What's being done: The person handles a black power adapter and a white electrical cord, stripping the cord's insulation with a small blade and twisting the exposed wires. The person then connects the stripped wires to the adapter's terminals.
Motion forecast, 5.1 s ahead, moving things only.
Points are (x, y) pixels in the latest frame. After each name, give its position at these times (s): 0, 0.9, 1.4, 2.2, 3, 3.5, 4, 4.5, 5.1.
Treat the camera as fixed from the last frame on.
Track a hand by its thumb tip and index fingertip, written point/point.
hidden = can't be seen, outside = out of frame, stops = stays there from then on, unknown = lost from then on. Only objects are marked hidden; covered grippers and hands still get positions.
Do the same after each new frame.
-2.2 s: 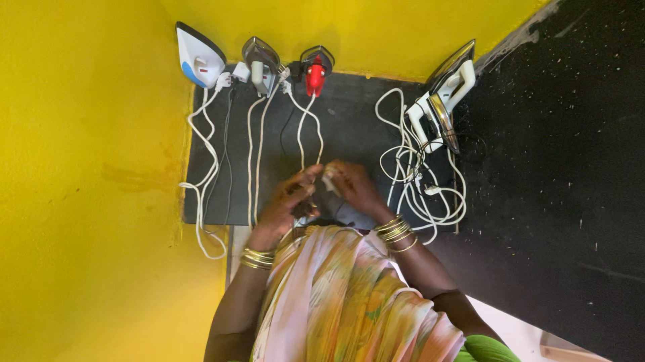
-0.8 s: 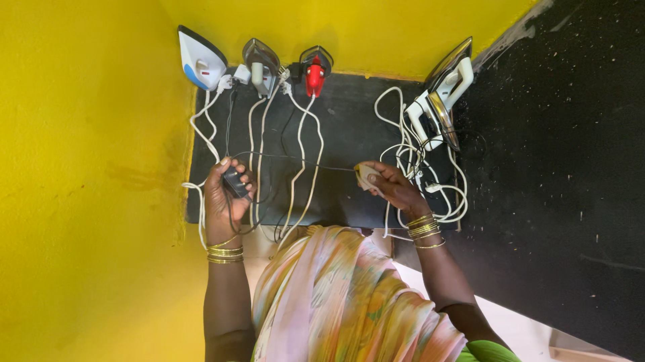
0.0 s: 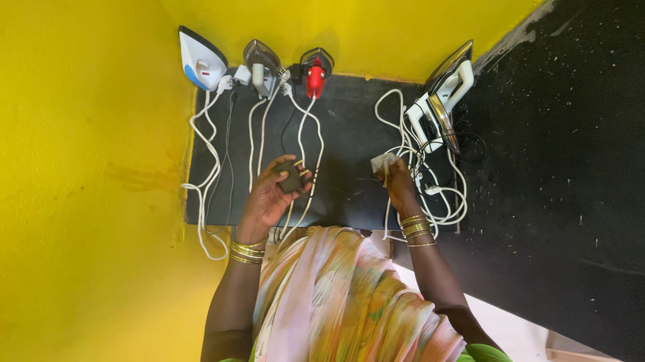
black power adapter with thin cable: (289, 177) (313, 175) (316, 175) (322, 178) (324, 186) (321, 187) (321, 183) (317, 182) (323, 189)
small whitish cloth: (382, 164) (324, 183) (322, 184) (326, 181) (325, 171) (321, 172) (326, 176) (334, 189) (328, 189)
left hand: (284, 174)/(291, 159) (296, 169)/(312, 160) (295, 168)/(317, 162) (304, 171)/(325, 166) (309, 173)/(326, 164) (313, 171)/(320, 164) (311, 170)/(322, 167) (302, 165)/(316, 165) (314, 169)/(327, 177)
right hand: (391, 161)/(385, 160) (332, 193)/(323, 184) (329, 193)/(321, 185) (334, 192)/(326, 181) (335, 178)/(330, 168) (331, 176)/(327, 165) (335, 181)/(331, 171) (340, 192)/(336, 184) (340, 192)/(330, 185)

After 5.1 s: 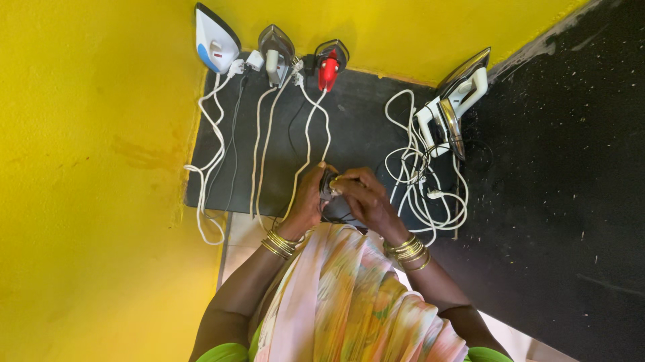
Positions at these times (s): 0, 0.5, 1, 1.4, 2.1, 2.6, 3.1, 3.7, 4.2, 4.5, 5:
black power adapter with thin cable: (326, 185) (327, 186) (323, 184) (320, 180) (326, 177) (324, 183) (320, 189) (311, 181) (321, 183) (312, 176) (315, 183)
small whitish cloth: (335, 186) (341, 182) (334, 186) (327, 197) (332, 180) (334, 184) (339, 179) (324, 175) (330, 170) (323, 188) (331, 174)
left hand: (319, 164)/(332, 174) (317, 161)/(331, 173) (320, 166)/(330, 168) (316, 162)/(327, 165) (316, 167)/(334, 161) (310, 171)/(331, 170) (330, 184)/(329, 181) (287, 161)/(310, 167) (311, 162)/(315, 166) (296, 163)/(306, 159) (306, 166)/(315, 162)
right hand: (347, 190)/(338, 182) (348, 185)/(345, 176) (340, 188)/(336, 183) (332, 200)/(329, 192) (340, 183)/(336, 175) (342, 184)/(335, 176) (333, 180)/(328, 172) (328, 179)/(324, 173) (329, 171)/(327, 164) (325, 190)/(321, 184) (331, 177)/(326, 166)

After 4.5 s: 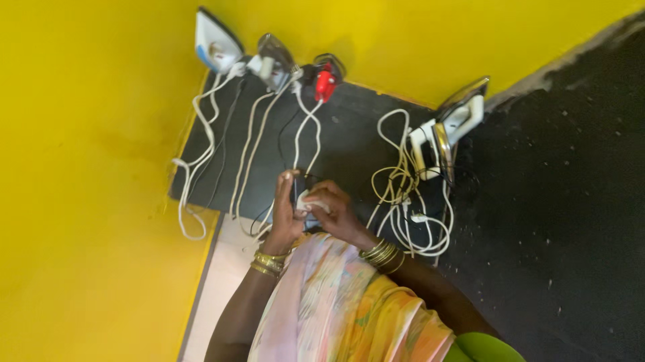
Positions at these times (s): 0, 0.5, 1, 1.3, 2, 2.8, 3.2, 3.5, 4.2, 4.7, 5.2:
black power adapter with thin cable: (299, 191) (301, 198) (296, 185) (299, 183) (297, 169) (206, 146) (39, 195) (122, 184) (265, 165) (273, 166) (269, 171)
small whitish cloth: (308, 204) (317, 191) (324, 193) (306, 186) (332, 190) hidden hidden hidden hidden hidden hidden
left hand: (285, 176)/(296, 174) (294, 180)/(305, 177) (282, 178)/(301, 171) (286, 178)/(308, 174) (278, 160)/(308, 153) (168, 150)/(206, 129) (2, 213)/(38, 182) outside (251, 149)/(276, 152) (260, 156)/(281, 153) (253, 161)/(277, 156)
right hand: (310, 206)/(307, 200) (317, 194)/(313, 183) (323, 195)/(322, 185) (312, 193)/(306, 188) (331, 191)/(326, 178) (332, 208)/(335, 207) (362, 171)/(365, 168) (392, 146)/(396, 146) (351, 189)/(350, 180) (342, 221)/(338, 219) (326, 241)/(321, 236)

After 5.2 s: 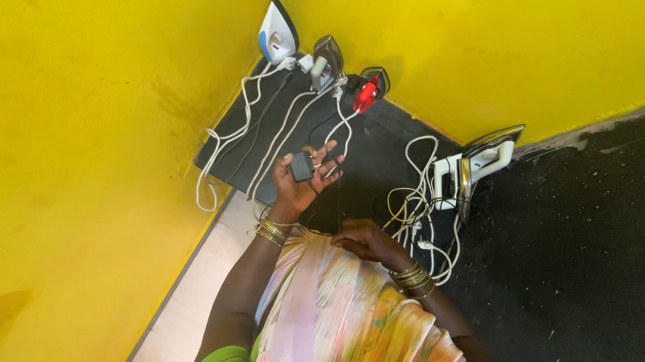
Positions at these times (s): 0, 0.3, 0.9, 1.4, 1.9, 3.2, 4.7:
black power adapter with thin cable: (301, 167) (306, 167) (322, 188) (336, 199) (334, 195) hidden (321, 197)
small whitish cloth: hidden hidden hidden (366, 198) (338, 204) (326, 194) (323, 207)
left hand: (288, 154)/(312, 154) (294, 156)/(316, 153) (317, 176)/(323, 173) (325, 185)/(334, 186) (323, 182)/(333, 182) (314, 182)/(341, 193) (298, 178)/(333, 189)
right hand: (339, 246)/(334, 241) (386, 200)/(384, 197) (416, 200)/(423, 196) (368, 200)/(365, 190) (345, 208)/(339, 202) (337, 200)/(330, 193) (331, 212)/(322, 208)

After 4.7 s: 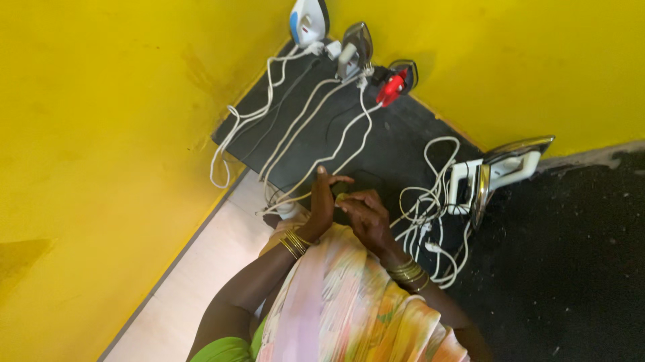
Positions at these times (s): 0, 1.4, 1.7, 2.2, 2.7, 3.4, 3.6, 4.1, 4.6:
black power adapter with thin cable: (339, 190) (336, 193) (336, 191) (343, 199) (346, 200) (354, 189) (350, 185) (345, 188) (342, 187)
small whitish cloth: (342, 199) hidden hidden (347, 185) (362, 187) (382, 189) (364, 182) (357, 173) (354, 174)
left hand: (319, 168)/(351, 184) (340, 197)/(332, 173) (338, 198)/(331, 176) (341, 208)/(339, 176) (345, 202)/(349, 173) (353, 194)/(356, 166) (353, 169)/(355, 170) stops
right hand: (349, 206)/(341, 200) (350, 202)/(344, 196) (348, 199)/(342, 193) (355, 190)/(349, 183) (357, 191)/(354, 184) (380, 187)/(382, 182) (360, 193)/(369, 178) (362, 184)/(366, 171) (356, 188)/(362, 176)

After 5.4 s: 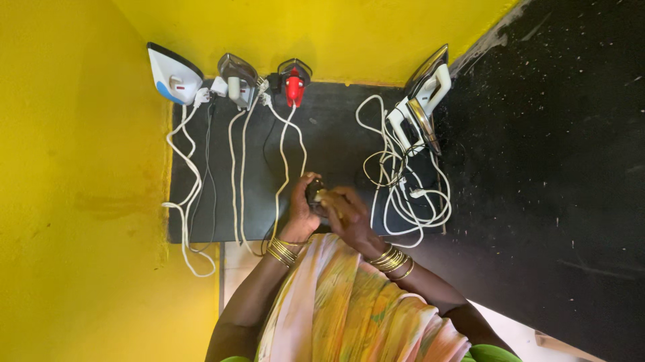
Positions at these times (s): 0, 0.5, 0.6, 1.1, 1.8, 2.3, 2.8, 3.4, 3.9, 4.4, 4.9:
left hand: (309, 177)/(313, 178) (310, 176)/(313, 179) (316, 178)/(315, 182) (302, 174)/(314, 179) (305, 171)/(317, 175) (302, 179)/(313, 182) (301, 182)/(309, 186) (300, 180)/(310, 181) (299, 181)/(313, 181) (303, 187)/(325, 177) (290, 172)/(301, 172)
right hand: (329, 204)/(324, 195) (326, 197)/(325, 190) (332, 190)/(329, 181) (325, 198)/(322, 189) (324, 189)/(320, 182) (323, 206)/(316, 199) (317, 218)/(309, 209) (325, 200)/(324, 191) (321, 194)/(318, 187) (326, 192)/(323, 185) (328, 198)/(328, 183)

